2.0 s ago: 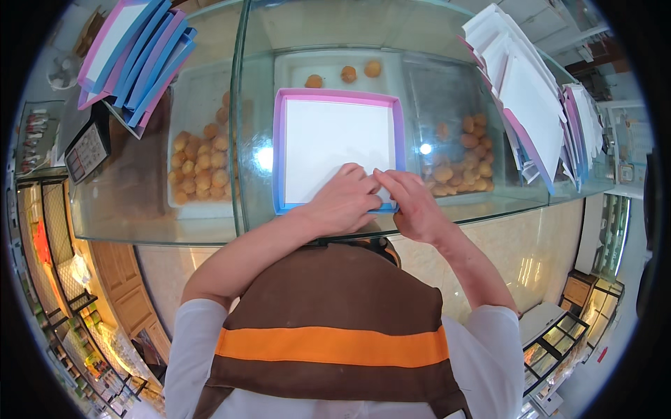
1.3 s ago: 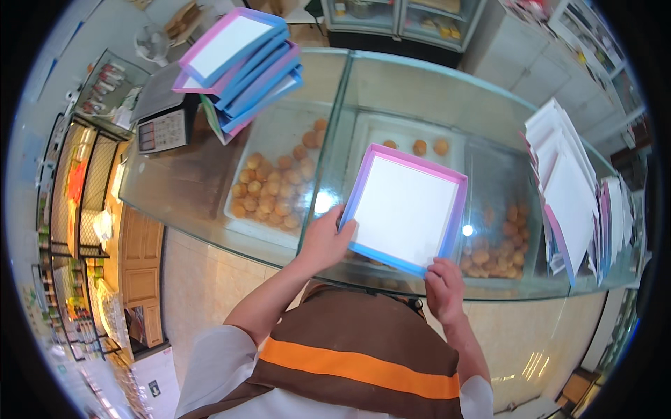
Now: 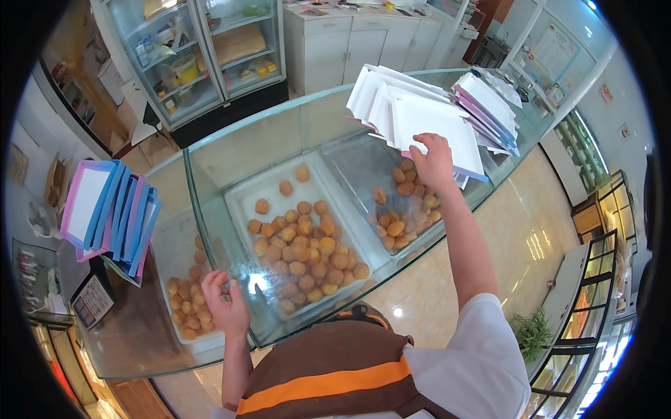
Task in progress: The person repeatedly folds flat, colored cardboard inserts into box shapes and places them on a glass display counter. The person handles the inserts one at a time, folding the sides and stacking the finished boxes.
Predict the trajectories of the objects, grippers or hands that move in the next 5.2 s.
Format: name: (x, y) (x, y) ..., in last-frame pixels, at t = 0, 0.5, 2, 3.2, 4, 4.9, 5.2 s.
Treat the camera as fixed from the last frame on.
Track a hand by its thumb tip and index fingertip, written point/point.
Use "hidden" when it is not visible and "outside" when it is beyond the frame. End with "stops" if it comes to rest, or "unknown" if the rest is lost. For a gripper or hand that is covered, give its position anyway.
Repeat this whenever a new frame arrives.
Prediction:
pink and blue cardboard box: (436, 134) (436, 132) (304, 274) (263, 228) (277, 244) (276, 234) (280, 232)
left hand: (230, 282)/(224, 274) (249, 292)/(242, 285) (213, 282)/(233, 257) (164, 246)/(172, 231) (262, 307)/(267, 299) (274, 302)/(270, 292) (278, 305)/(262, 290)
right hand: (413, 151)/(417, 140) (408, 143)/(411, 144) (375, 200)/(349, 194) (361, 165)/(353, 170) (342, 271)/(333, 266) (309, 282)/(300, 276) (295, 291)/(291, 286)

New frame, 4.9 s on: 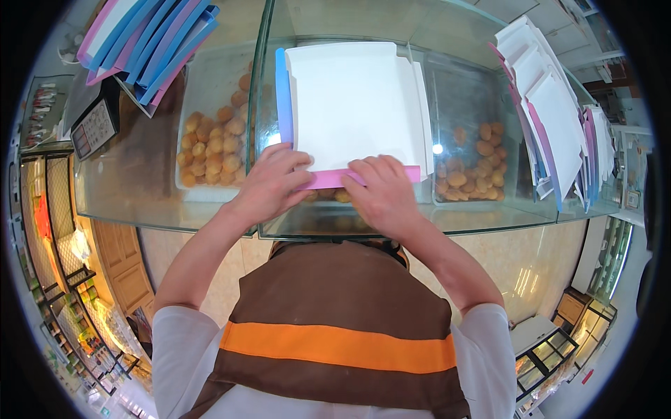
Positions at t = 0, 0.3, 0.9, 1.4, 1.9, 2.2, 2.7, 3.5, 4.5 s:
pink and blue cardboard box: (351, 113) (356, 113) (368, 117) (374, 120) (385, 134) (383, 134) (365, 76) (344, 172) (359, 140)
left hand: (306, 191)/(308, 177) (307, 195)/(299, 169) (307, 190)/(305, 176) (311, 191)/(308, 181) (316, 196)/(320, 171) (311, 202)/(320, 181) (193, 149)/(211, 92) (191, 125)/(208, 96) (265, 199)/(267, 191)
right hand: (359, 189)/(354, 177) (337, 190)/(336, 183) (326, 191)/(323, 187) (333, 190)/(333, 173) (336, 196)/(326, 180) (342, 219)/(331, 198) (548, 177)/(532, 119) (464, 163)/(438, 146) (406, 209)/(405, 205)

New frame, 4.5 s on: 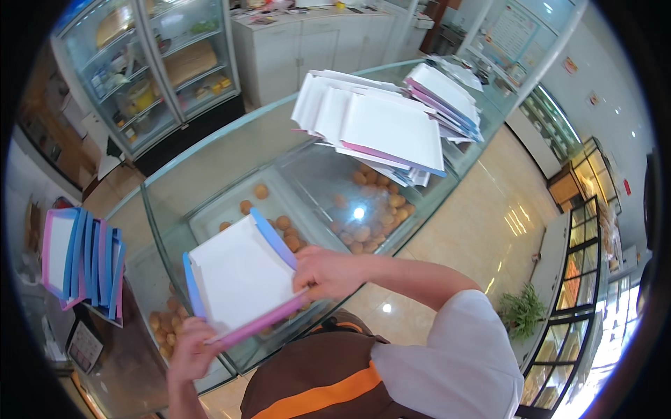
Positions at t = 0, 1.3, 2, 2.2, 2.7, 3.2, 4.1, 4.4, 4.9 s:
pink and blue cardboard box: (244, 278) (238, 260) (231, 243) (253, 271) (250, 312) (254, 311) (252, 288) (252, 286) (252, 274)
left hand: (220, 346)/(217, 341) (303, 293)/(300, 290) (172, 309)/(181, 294) (187, 314)/(198, 299) (180, 317)/(182, 310) (184, 315)/(193, 316) (242, 345)/(241, 339) (256, 341)/(252, 336) (296, 315)/(290, 307)
right hand: (304, 298)/(303, 295) (310, 288)/(294, 275) (300, 206)/(293, 202) (291, 218)/(280, 214) (296, 246)/(286, 252) (298, 250)/(296, 254) (317, 302)/(311, 300) (314, 297)/(294, 290) (324, 287)/(286, 274)

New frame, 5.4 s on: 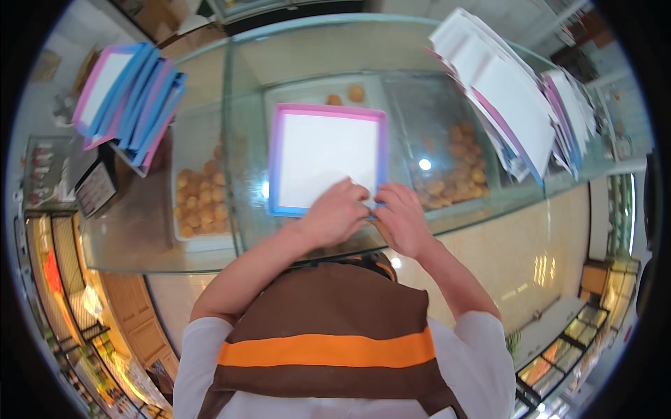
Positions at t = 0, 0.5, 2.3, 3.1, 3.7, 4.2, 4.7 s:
pink and blue cardboard box: (328, 159) (250, 59) (104, 72) stops
pink and blue cardboard box: (514, 113) (514, 113) (470, 208) (461, 338) (478, 319) (461, 272) (359, 179)
left hand: (361, 223)/(362, 217) (222, 145)/(230, 135) (537, 306)/(520, 236) (451, 386)/(441, 370) (461, 382)/(456, 374) (474, 359)/(462, 350) (291, 222)/(287, 219)
right hand: (381, 222)/(380, 214) (404, 196)/(416, 168) (571, 220)/(565, 221) (519, 333)/(504, 328) (543, 295)/(537, 292) (561, 246)/(559, 233) (495, 170)/(491, 182)

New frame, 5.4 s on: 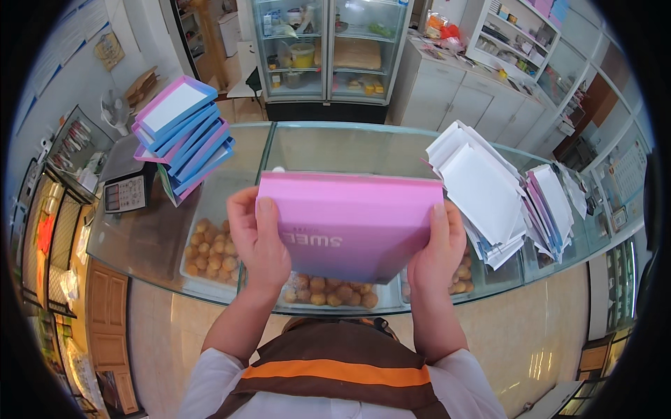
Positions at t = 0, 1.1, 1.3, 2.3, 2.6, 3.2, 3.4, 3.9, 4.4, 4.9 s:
pink and blue cardboard box: (346, 225) (340, 231) (340, 228) (346, 223) (334, 255) (346, 262) (346, 261) (342, 239) (340, 250) (352, 242)
left hand: (263, 200)/(271, 191) (305, 284)/(305, 280) (357, 281)/(358, 276) (262, 240)/(278, 228) (263, 231)/(257, 211) (270, 239)/(275, 240) (276, 242)/(280, 236) (270, 241)/(273, 244) (299, 285)/(307, 273) (321, 273)/(322, 260)
right hand: (440, 208)/(423, 207) (396, 270)/(372, 250) (391, 270)/(371, 246) (403, 204)/(391, 197) (382, 227)/(384, 212) (401, 237)/(398, 238) (404, 241)/(402, 234) (411, 238)/(402, 239) (380, 289)/(375, 287) (408, 260)/(411, 263)

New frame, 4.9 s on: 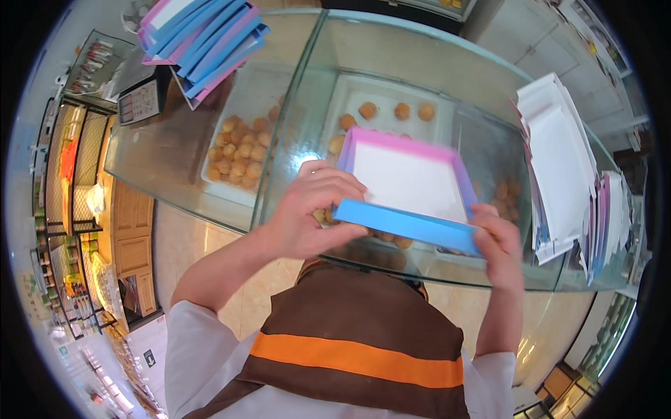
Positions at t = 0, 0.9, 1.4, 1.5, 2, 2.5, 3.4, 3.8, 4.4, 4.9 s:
pink and blue cardboard box: (407, 189) (410, 223) (422, 221) (416, 214) (394, 186) (404, 176) (396, 168) (394, 165) (241, 127) (244, 128)
left hand: (356, 224)/(361, 208) (324, 186)/(325, 185) (311, 196)/(307, 193) (325, 250)/(319, 240) (336, 232)/(339, 227) (414, 241)/(413, 234) (395, 233)/(401, 228) (378, 227)/(382, 225) (215, 175)/(221, 163) (249, 177)/(253, 165)
right hand: (468, 231)/(469, 235) (501, 220)/(490, 206) (495, 241)/(489, 227) (470, 265)/(471, 254) (438, 239)/(426, 216) (448, 242)/(437, 205) (445, 240)/(447, 214) (425, 241)/(428, 233) (529, 171)/(541, 164) (539, 168)/(537, 169)

